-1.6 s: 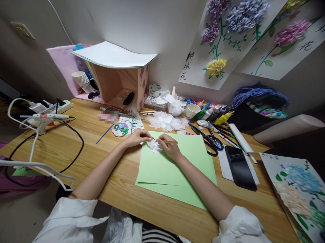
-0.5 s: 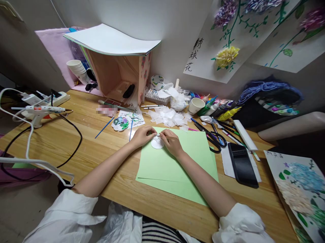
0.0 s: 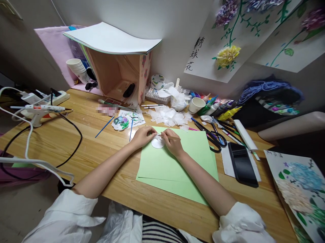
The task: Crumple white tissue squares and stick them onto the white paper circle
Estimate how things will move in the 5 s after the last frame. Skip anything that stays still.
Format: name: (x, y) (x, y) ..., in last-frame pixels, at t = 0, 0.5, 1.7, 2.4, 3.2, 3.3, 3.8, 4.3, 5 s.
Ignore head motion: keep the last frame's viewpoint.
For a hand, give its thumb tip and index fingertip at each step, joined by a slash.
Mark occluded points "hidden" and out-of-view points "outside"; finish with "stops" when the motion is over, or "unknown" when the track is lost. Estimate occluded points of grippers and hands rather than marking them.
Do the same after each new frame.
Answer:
wooden craft stick: (170, 137) (169, 136) (172, 137) (169, 136) (170, 136) (172, 137) (169, 135) (180, 133) (182, 132)
left hand: (156, 134)/(156, 135) (156, 134)/(156, 135) (156, 135)/(156, 135) (157, 135)/(157, 135) (157, 135)/(156, 135) (157, 135)/(156, 135) (157, 134)/(156, 135) (153, 125)/(152, 126) (152, 111)/(151, 113)
right hand: (162, 133)/(163, 139) (161, 132)/(163, 139) (164, 132)/(164, 139) (161, 132)/(163, 139) (162, 132)/(163, 139) (164, 132)/(164, 139) (160, 132)/(163, 139) (172, 127)/(168, 134) (175, 126)/(170, 132)

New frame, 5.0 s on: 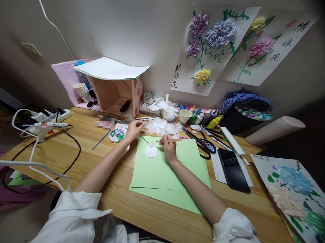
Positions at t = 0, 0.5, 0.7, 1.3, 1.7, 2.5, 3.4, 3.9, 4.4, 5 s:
wooden craft stick: (171, 140) (157, 149) (159, 147) (161, 146) (161, 150) (160, 145) stops
white tissue square: (145, 124) (145, 150) (147, 149) (150, 146) stops
left hand: (145, 124)/(144, 125) (144, 150)/(143, 152) (145, 149)/(145, 150) (148, 144)/(148, 145) stops
right hand: (164, 135)/(161, 142) (148, 147)/(150, 151) (151, 145)/(152, 149) (153, 143)/(154, 148) (152, 147)/(152, 151) (152, 143)/(155, 148) stops

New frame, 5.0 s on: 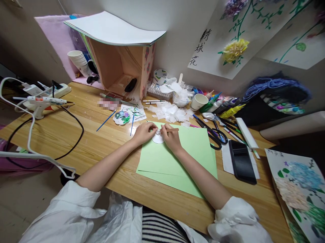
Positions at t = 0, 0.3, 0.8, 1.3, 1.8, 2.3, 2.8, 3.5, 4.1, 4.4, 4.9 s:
wooden craft stick: (170, 130) (171, 132) (169, 131) (169, 131) (180, 130) (182, 127) (184, 128) (183, 128) (178, 127) stops
white tissue square: hidden hidden hidden hidden hidden (158, 113) (152, 113) (166, 130) (162, 131) stops
left hand: (156, 129)/(157, 130) (157, 128)/(156, 130) (157, 128)/(156, 130) (157, 127)/(156, 130) (154, 124)/(155, 125) (157, 114)/(155, 115) (149, 113)/(146, 114) (164, 130)/(166, 128) (154, 123)/(154, 125) (154, 124)/(155, 127) (159, 129)/(155, 131)
right hand: (162, 126)/(164, 133) (163, 126)/(163, 133) (162, 127)/(163, 134) (161, 127)/(163, 134) (172, 123)/(168, 130) (176, 121)/(171, 127) (177, 122)/(172, 128) (181, 121)/(175, 129) (171, 123)/(168, 130) (170, 123)/(167, 130) (168, 124)/(167, 131)

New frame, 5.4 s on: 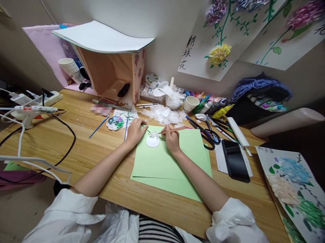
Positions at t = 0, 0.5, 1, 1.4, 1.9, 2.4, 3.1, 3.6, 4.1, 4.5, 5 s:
wooden craft stick: (174, 130) (169, 130) (170, 130) (166, 132) (167, 132) (169, 132) (167, 132) (167, 131) (164, 131) (168, 131) (165, 131)
right hand: (167, 125)/(163, 133) (161, 126)/(160, 134) (163, 127)/(161, 135) (158, 130)/(159, 137) (160, 128)/(160, 136) (162, 128)/(161, 135) (159, 129)/(160, 136) (159, 128)/(161, 136) (157, 129)/(159, 136) (161, 128)/(161, 135) (158, 128)/(160, 135)

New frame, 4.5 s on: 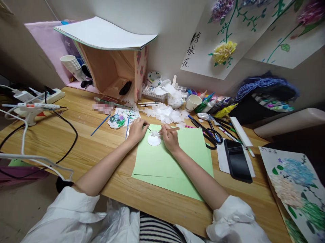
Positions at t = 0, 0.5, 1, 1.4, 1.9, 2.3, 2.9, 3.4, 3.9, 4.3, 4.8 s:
wooden craft stick: (170, 130) (167, 130) (175, 130) (178, 126) (175, 128) (174, 127) (174, 126) (177, 126) (173, 120) (166, 118) (165, 120)
white tissue square: hidden hidden hidden hidden hidden hidden hidden (152, 118) (156, 128) (153, 128) (151, 130)
left hand: (148, 126)/(148, 126) (148, 126)/(148, 126) (150, 125)/(153, 127) (153, 134)/(159, 134) (146, 122)/(152, 125) (151, 116)/(149, 113) (146, 110)/(145, 111) (151, 120)/(153, 120) (150, 126)/(155, 126) (149, 127)/(152, 126) (148, 125)/(151, 123)
right hand: (163, 126)/(163, 134) (160, 127)/(161, 134) (168, 125)/(164, 131) (172, 122)/(167, 128) (163, 125)/(162, 130) (165, 124)/(162, 129) (166, 123)/(162, 129) (169, 122)/(165, 127) (166, 116)/(161, 124) (160, 115)/(157, 124) (157, 118)/(155, 127)

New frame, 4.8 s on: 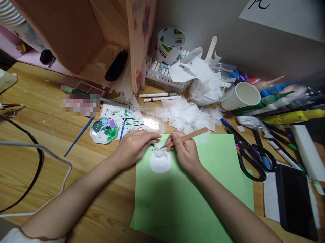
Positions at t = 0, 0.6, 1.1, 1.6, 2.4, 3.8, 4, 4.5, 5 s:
wooden craft stick: (186, 138) (184, 137) (182, 137) (186, 137) (182, 139) (206, 132) (205, 134) (205, 134) (205, 137)
white tissue square: hidden hidden hidden hidden hidden hidden hidden (156, 111) (170, 128)
left hand: (155, 143)/(160, 138) (156, 144)/(160, 140) (156, 144)/(160, 140) (157, 144)/(160, 140) (157, 144)/(160, 139) (159, 122)/(157, 118) (159, 118)/(155, 113) (151, 113)/(152, 113) (163, 127)/(165, 125)
right hand: (173, 133)/(167, 147) (170, 133)/(166, 147) (167, 135)/(165, 148) (172, 133)/(168, 146) (167, 137)/(166, 150) (203, 123)/(185, 137) (206, 122)/(187, 135) (208, 123)/(186, 137) (199, 128)/(181, 124)

